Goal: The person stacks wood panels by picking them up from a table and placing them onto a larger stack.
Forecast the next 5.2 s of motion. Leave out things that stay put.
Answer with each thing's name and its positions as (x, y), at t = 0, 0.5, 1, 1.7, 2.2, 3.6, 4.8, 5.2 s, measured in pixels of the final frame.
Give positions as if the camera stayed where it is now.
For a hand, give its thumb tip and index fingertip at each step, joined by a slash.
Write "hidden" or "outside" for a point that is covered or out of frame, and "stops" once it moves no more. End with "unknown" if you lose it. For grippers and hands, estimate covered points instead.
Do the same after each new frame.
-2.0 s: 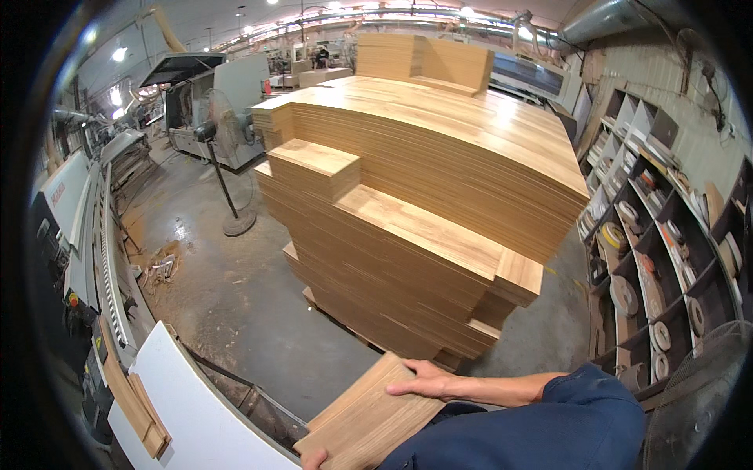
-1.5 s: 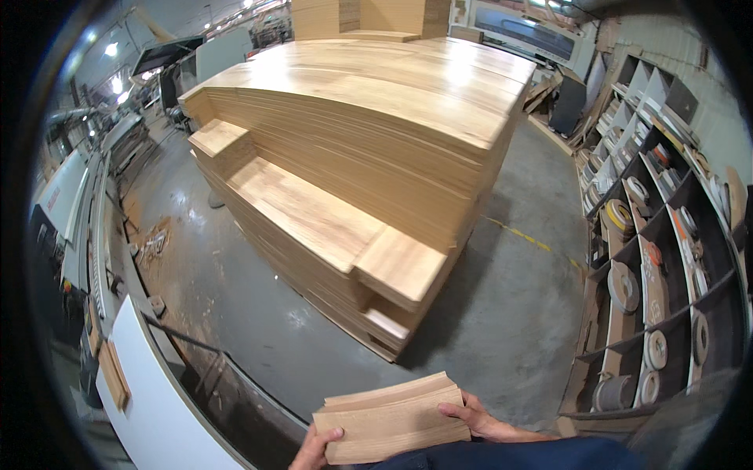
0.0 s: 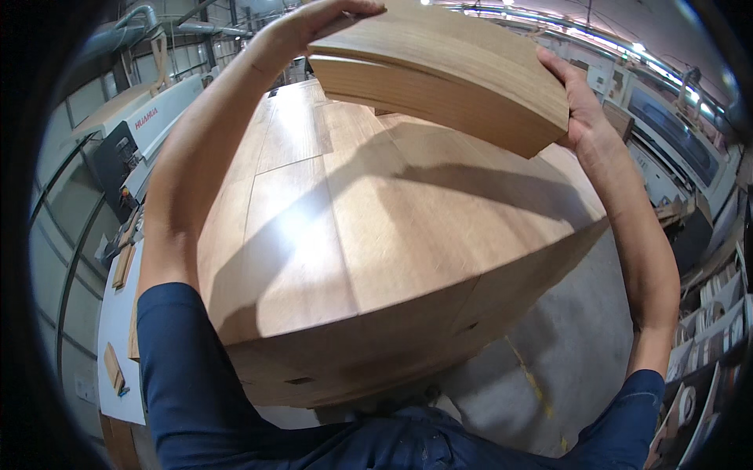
stack of short wood panels: (441, 73) (441, 91) (426, 97) (432, 95) (402, 77) (390, 83) stops
left hand: (374, 10)/(374, 22) (404, 38)/(404, 50) (394, 50)/(391, 64) (401, 49)/(396, 69) (363, 43)/(381, 58) (362, 56)/(385, 66) (345, 58)/(372, 76) (349, 60)/(373, 78)
right hand: (539, 52)/(525, 59) (510, 64)/(501, 73) (490, 61)/(481, 78) (490, 56)/(482, 89) (418, 37)/(418, 65) (384, 66)/(393, 42) (521, 53)/(509, 57) (521, 57)/(502, 62)

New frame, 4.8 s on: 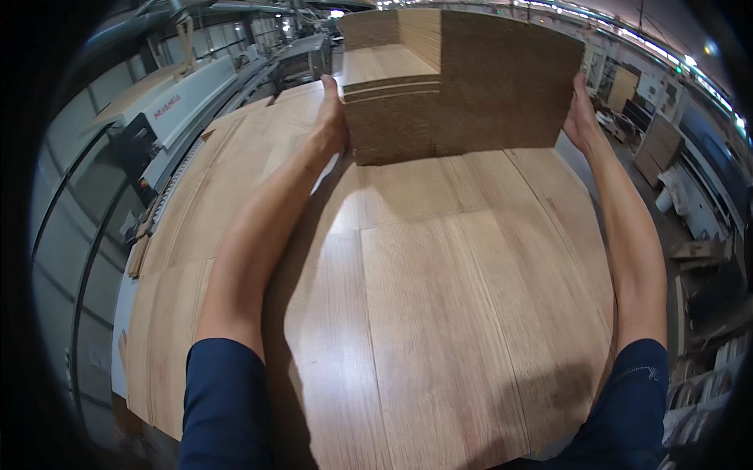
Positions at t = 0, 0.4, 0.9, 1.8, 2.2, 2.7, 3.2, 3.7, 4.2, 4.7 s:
left hand: (322, 73)/(368, 89) (327, 75)/(369, 94) (394, 110)/(348, 82) (388, 125)/(371, 107) (317, 56)/(346, 69) (324, 77)/(368, 98) (323, 70)/(325, 93) (173, 340)/(153, 287) (138, 430)/(129, 418) (184, 448)/(183, 443)
right hand: (577, 67)/(559, 69) (578, 75)/(549, 75) (577, 75)/(551, 78) (572, 73)/(552, 76) (574, 73)/(551, 75) (573, 76)/(553, 78) (574, 78)/(554, 82) (571, 84)/(575, 92) (475, 104)/(475, 66) (457, 99)/(459, 58)

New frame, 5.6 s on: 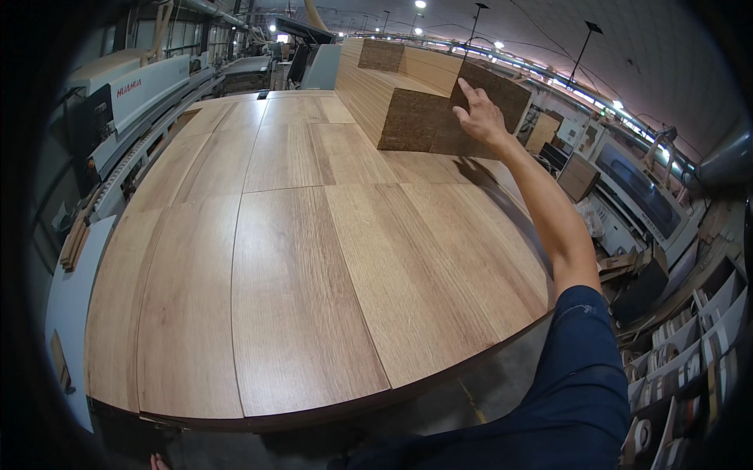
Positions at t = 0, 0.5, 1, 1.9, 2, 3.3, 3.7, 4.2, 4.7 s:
right hand: (457, 108)/(463, 79) (462, 93)/(475, 65) (185, 81)/(191, 64) (77, 274)/(82, 268) (99, 315)/(103, 311) (97, 248)/(97, 237) (100, 238)/(99, 230) (84, 267)/(82, 263) (102, 233)/(102, 224)

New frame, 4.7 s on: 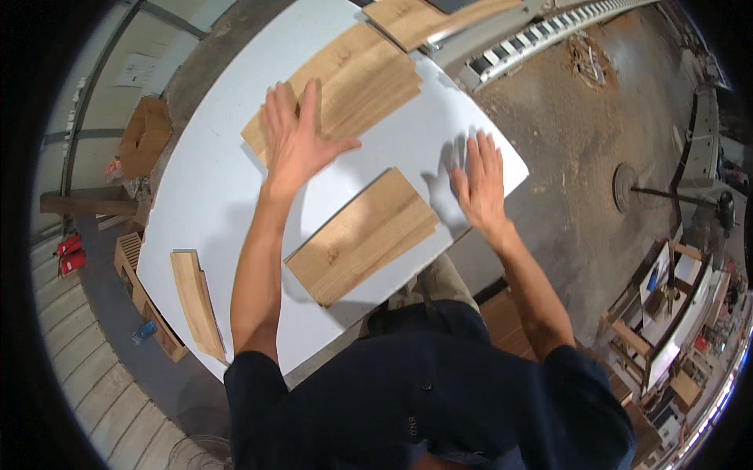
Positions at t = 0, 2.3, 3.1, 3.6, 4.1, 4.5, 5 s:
stack of short wood panels: (361, 237) (361, 237) (363, 244) (354, 257) (356, 245) stops
left hand: (349, 144)/(313, 87) (347, 169)/(310, 119) (360, 298)/(333, 249) (346, 158)/(316, 100) (362, 298)/(336, 253) (344, 192)/(310, 143) (322, 140)/(301, 88)
right hand: (456, 170)/(473, 141) (454, 200)/(467, 172) (437, 149)/(446, 120) (427, 218)/(435, 184) (336, 234)/(335, 184) (461, 172)/(475, 149) (423, 216)/(428, 186)

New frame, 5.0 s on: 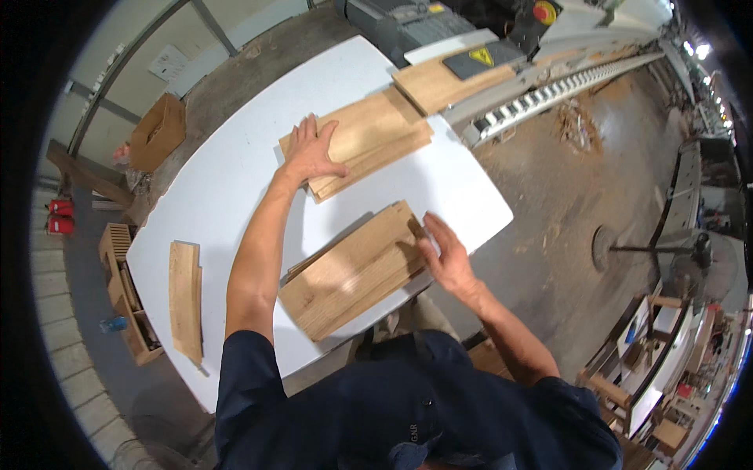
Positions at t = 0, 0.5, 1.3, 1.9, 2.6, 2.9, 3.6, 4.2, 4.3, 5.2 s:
stack of short wood panels: (353, 273) (361, 253) (352, 276) (345, 258) (347, 269) (343, 262) (383, 414) outside outside hidden
left hand: (342, 170)/(332, 121) (350, 306)/(329, 253) (296, 304)/(291, 296) (311, 309)/(288, 291) (309, 321)/(274, 291) (298, 320)/(279, 299) (352, 400)/(371, 377) unknown
right hand: (423, 242)/(430, 218) (328, 285)/(327, 240) (401, 226)/(421, 220) (400, 268)/(405, 225) (393, 291)/(408, 222) (398, 289)/(405, 233) outside unknown

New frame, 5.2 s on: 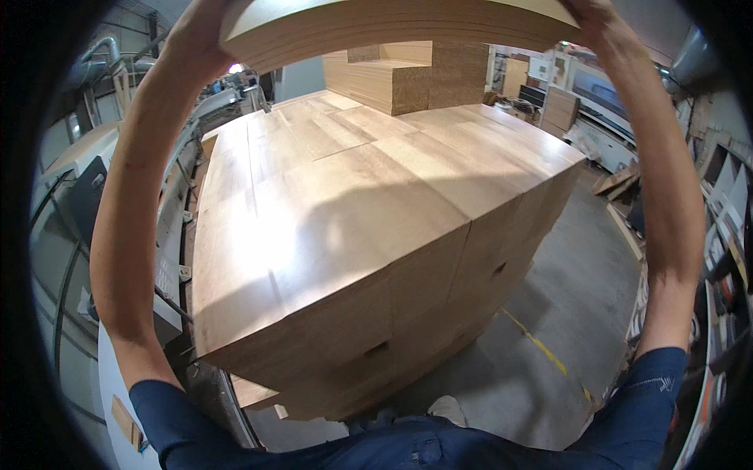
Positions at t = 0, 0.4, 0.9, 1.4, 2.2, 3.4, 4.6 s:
stack of short wood panels: (394, 23) (370, 49) (355, 66) (361, 69) (407, 57) (400, 53) (406, 47)
left hand: outside (319, 24)/(312, 46) (329, 45)/(315, 68) (332, 37)/(329, 65) (390, 59)/(388, 72) (410, 68)/(390, 66) (404, 23)/(388, 17)
right hand: outside (411, 11)/(405, 22) (372, 35)/(369, 46) (373, 38)/(369, 38) (435, 44)/(415, 39) (478, 46)/(466, 56) (427, 23)/(423, 17)

